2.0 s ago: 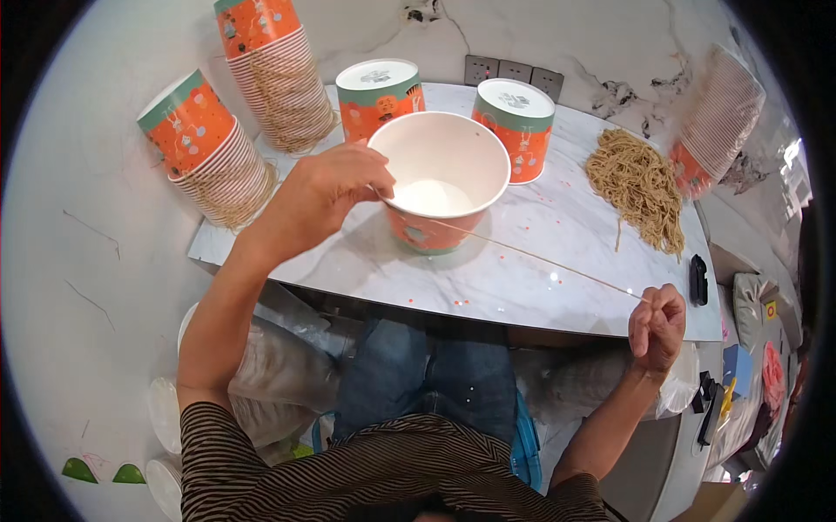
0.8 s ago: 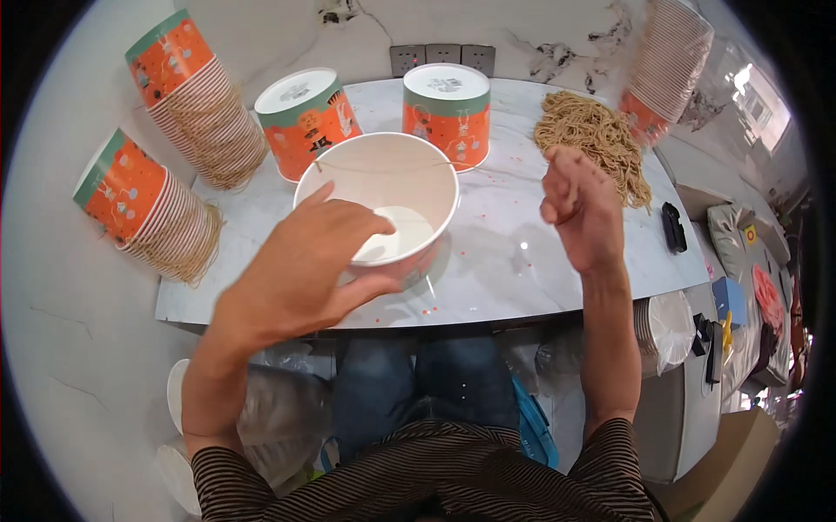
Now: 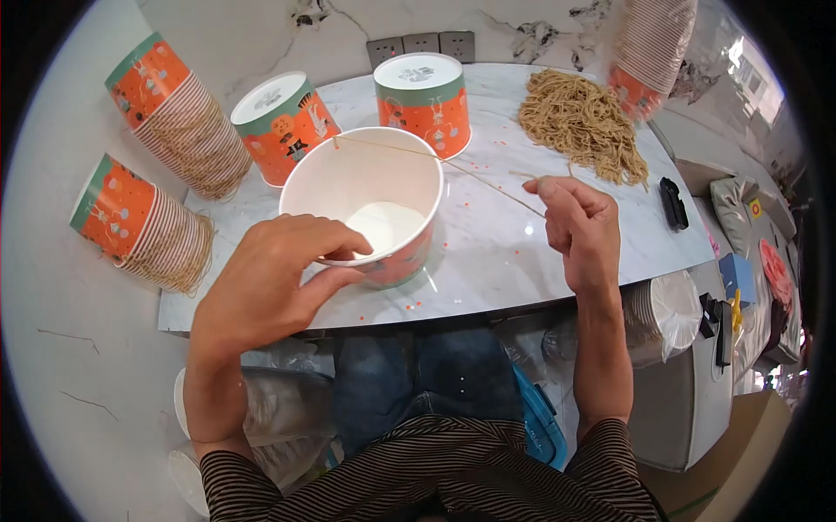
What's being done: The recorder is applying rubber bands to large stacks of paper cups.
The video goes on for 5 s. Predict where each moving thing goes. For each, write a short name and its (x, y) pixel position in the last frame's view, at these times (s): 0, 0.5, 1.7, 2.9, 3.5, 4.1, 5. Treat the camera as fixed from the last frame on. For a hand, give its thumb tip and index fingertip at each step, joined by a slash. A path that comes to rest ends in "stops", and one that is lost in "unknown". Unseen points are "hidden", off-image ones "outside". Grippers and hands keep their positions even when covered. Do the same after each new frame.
orange paper bucket with green band: (366, 206) (366, 206) (364, 212) (278, 258) (281, 242) (278, 237) (295, 242)
piece of tan twine: (447, 162) (435, 179) (423, 177) (366, 225) (367, 206) (267, 209) (359, 232)
left hand: (350, 277)/(357, 250) (388, 265)/(395, 219) (379, 239)/(406, 214) (361, 200)/(352, 203) (355, 222)/(352, 223) (370, 214)/(367, 216) (336, 240)/(349, 218)
right hand: (545, 184)/(525, 187) (444, 272)/(436, 262) (422, 259)/(419, 251) (394, 248)/(391, 223) (408, 216)/(395, 220) (386, 227)/(382, 222) (380, 266)/(377, 256)

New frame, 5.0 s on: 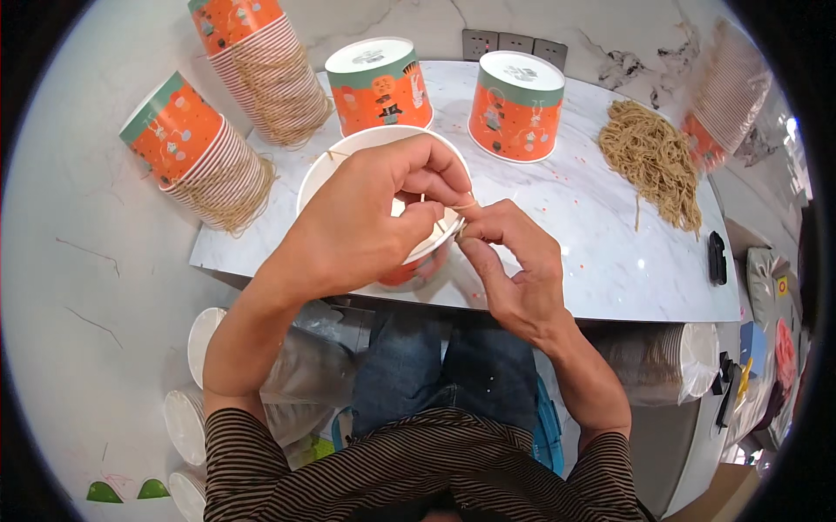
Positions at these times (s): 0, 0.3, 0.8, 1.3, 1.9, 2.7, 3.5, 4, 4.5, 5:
orange paper bucket with green band: (387, 202) (386, 204) (399, 198) (408, 199) (414, 204) (418, 202) (428, 206) (436, 202) stops
piece of tan twine: (457, 209) (462, 218) (475, 222) (464, 232) (473, 209) (478, 215) (483, 205) (492, 202) (506, 196) (505, 197)
left hand: (436, 210)/(454, 191) (455, 241)/(474, 208) (462, 233)/(464, 222) (452, 228)/(459, 225) (455, 235)/(441, 210) (452, 240)/(451, 234) (476, 246)/(468, 241) (462, 258)/(455, 248) (449, 254)/(442, 247) (438, 256)/(428, 244)
right hand: (465, 247)/(467, 236) (476, 237)/(474, 231) (486, 228)/(477, 211) (470, 239)/(459, 223) (478, 249)/(474, 241) (487, 251)/(491, 244) (490, 255)/(493, 249) (503, 255)/(505, 249) (509, 254)/(512, 251) (514, 243)/(510, 242)

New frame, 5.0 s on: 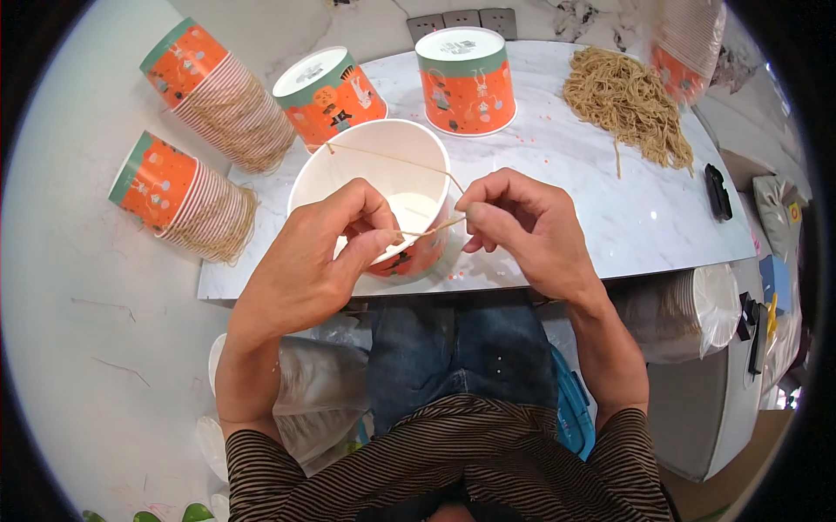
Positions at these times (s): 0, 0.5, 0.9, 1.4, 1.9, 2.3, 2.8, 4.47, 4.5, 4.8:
orange paper bucket with green band: (376, 196) (388, 192) (416, 175) (431, 171) (423, 177) (402, 173) (400, 174) (113, 189) (123, 178) (134, 185)
piece of tan twine: (447, 174) (455, 194) (487, 158) (502, 168) (497, 166) (465, 162) (458, 170) (142, 167) (150, 159) (170, 163)
left hand: (390, 246)/(380, 237) (446, 246)/(452, 230) (422, 245)/(431, 237) (434, 243)/(455, 224) (431, 250)/(446, 243) (423, 216)/(428, 195) (417, 207)/(438, 179) (339, 199)/(333, 191) stops
right hand: (469, 218)/(466, 218) (498, 226)/(486, 199) (531, 220)/(511, 202) (500, 264)/(488, 246) (514, 241)/(518, 228) (491, 255)/(478, 239) (487, 248)/(465, 218) (125, 90)/(129, 99) (130, 93)/(133, 101) (136, 103)/(138, 111)

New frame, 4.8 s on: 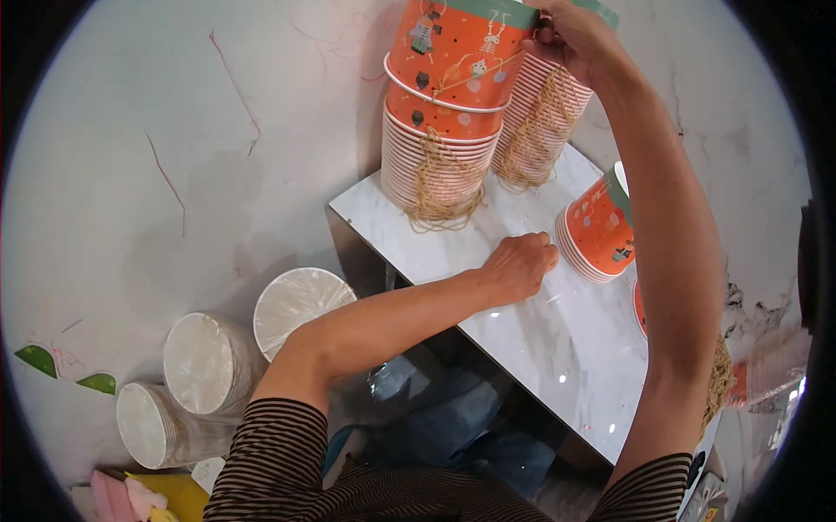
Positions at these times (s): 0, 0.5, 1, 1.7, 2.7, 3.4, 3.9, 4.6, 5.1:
orange paper bucket with green band: (455, 52) (453, 70) (465, 73) stops
orange paper bucket with green band: (606, 219) (606, 219) (606, 219) (624, 228) (750, 293) (655, 351) (661, 344) stops
short stack of orange paper buckets: (581, 258) (581, 258) (581, 258) (585, 263) (592, 236) (618, 236) stops
piece of tan twine: (470, 76) (459, 104) (422, 163) hidden hidden hidden hidden hidden hidden
piece of tan twine: hidden hidden hidden hidden hidden hidden (671, 408) (677, 420) (664, 442)
left hand: (537, 270)/(541, 267) (535, 270)/(539, 270) (542, 264)/(541, 264) (585, 221)/(586, 227) (539, 214)/(549, 213) (637, 372)/(656, 369) (639, 374)/(661, 379) (617, 441)/(637, 447) (627, 440)/(625, 435)
right hand: (531, 1)/(529, 9) (507, 23)/(511, 41) (626, 127)/(634, 125) (670, 227)/(665, 224) (779, 355)/(781, 339) (639, 408)/(625, 406) (690, 402)/(693, 396) (653, 436)/(659, 436) (651, 436)/(635, 439)

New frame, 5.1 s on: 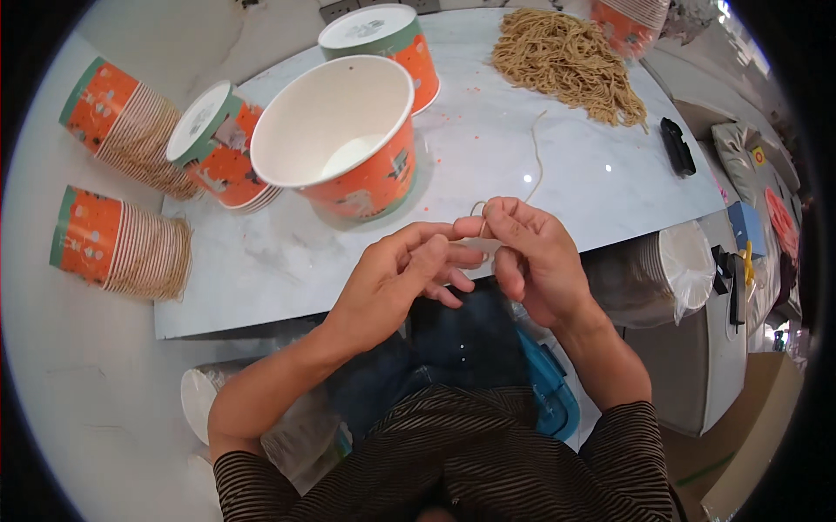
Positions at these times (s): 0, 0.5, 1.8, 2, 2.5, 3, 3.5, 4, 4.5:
orange paper bucket with green band: (340, 137) (340, 137) (340, 137) (340, 145) (306, 196) (308, 199) (306, 201) (308, 203) (287, 205)
piece of tan twine: (536, 183) (525, 192) (510, 208) (510, 212) (500, 217) (500, 219) (499, 219) (501, 216) (491, 189)
left hand: (451, 248)/(469, 232) (463, 249)/(463, 251) (280, 213)/(273, 171) (286, 199)/(292, 165) (336, 266)/(331, 215) (341, 268)/(334, 209) (339, 261)/(337, 205) (342, 232)/(351, 223) (297, 211)/(296, 215)
right hand: (496, 202)/(484, 224) (490, 200)/(473, 213) (429, 246)/(429, 251) (422, 260)/(423, 262) (402, 246)/(402, 235) (394, 247)/(396, 237) (386, 241)/(386, 232) (385, 234)/(384, 228) (362, 232)/(359, 178)

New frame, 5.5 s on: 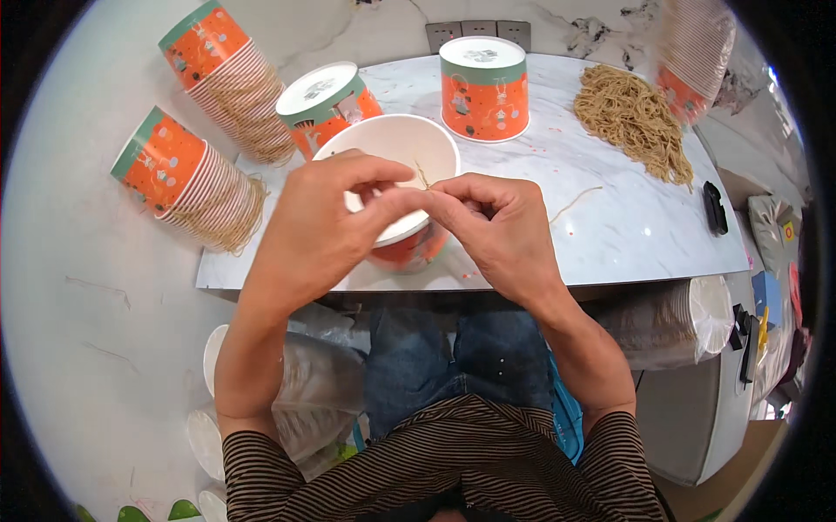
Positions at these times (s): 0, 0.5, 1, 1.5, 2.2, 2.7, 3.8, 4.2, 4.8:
orange paper bucket with green band: (392, 189) (390, 191) (393, 188) (398, 189) (390, 180) (370, 185) (379, 212) (376, 206) (363, 208)
piece of tan twine: (554, 218) (552, 219) (550, 220) (549, 222) (545, 224) (497, 203) (462, 210) (473, 213) (483, 226)
left hand: (410, 194)/(405, 178) (374, 120)/(380, 133) (421, 192)/(420, 188) (405, 146)/(404, 159) (408, 146)/(413, 153) (462, 191)/(461, 198) (449, 185)/(452, 165) (455, 222)/(467, 172) (458, 231)/(462, 211)
right hand: (427, 198)/(421, 202) (426, 206)/(423, 214) (428, 200)/(422, 206) (425, 203)/(420, 210) (451, 194)/(451, 172) (529, 215)/(532, 207) (474, 226)/(472, 225) (475, 242)/(477, 244) (493, 229)/(485, 231)

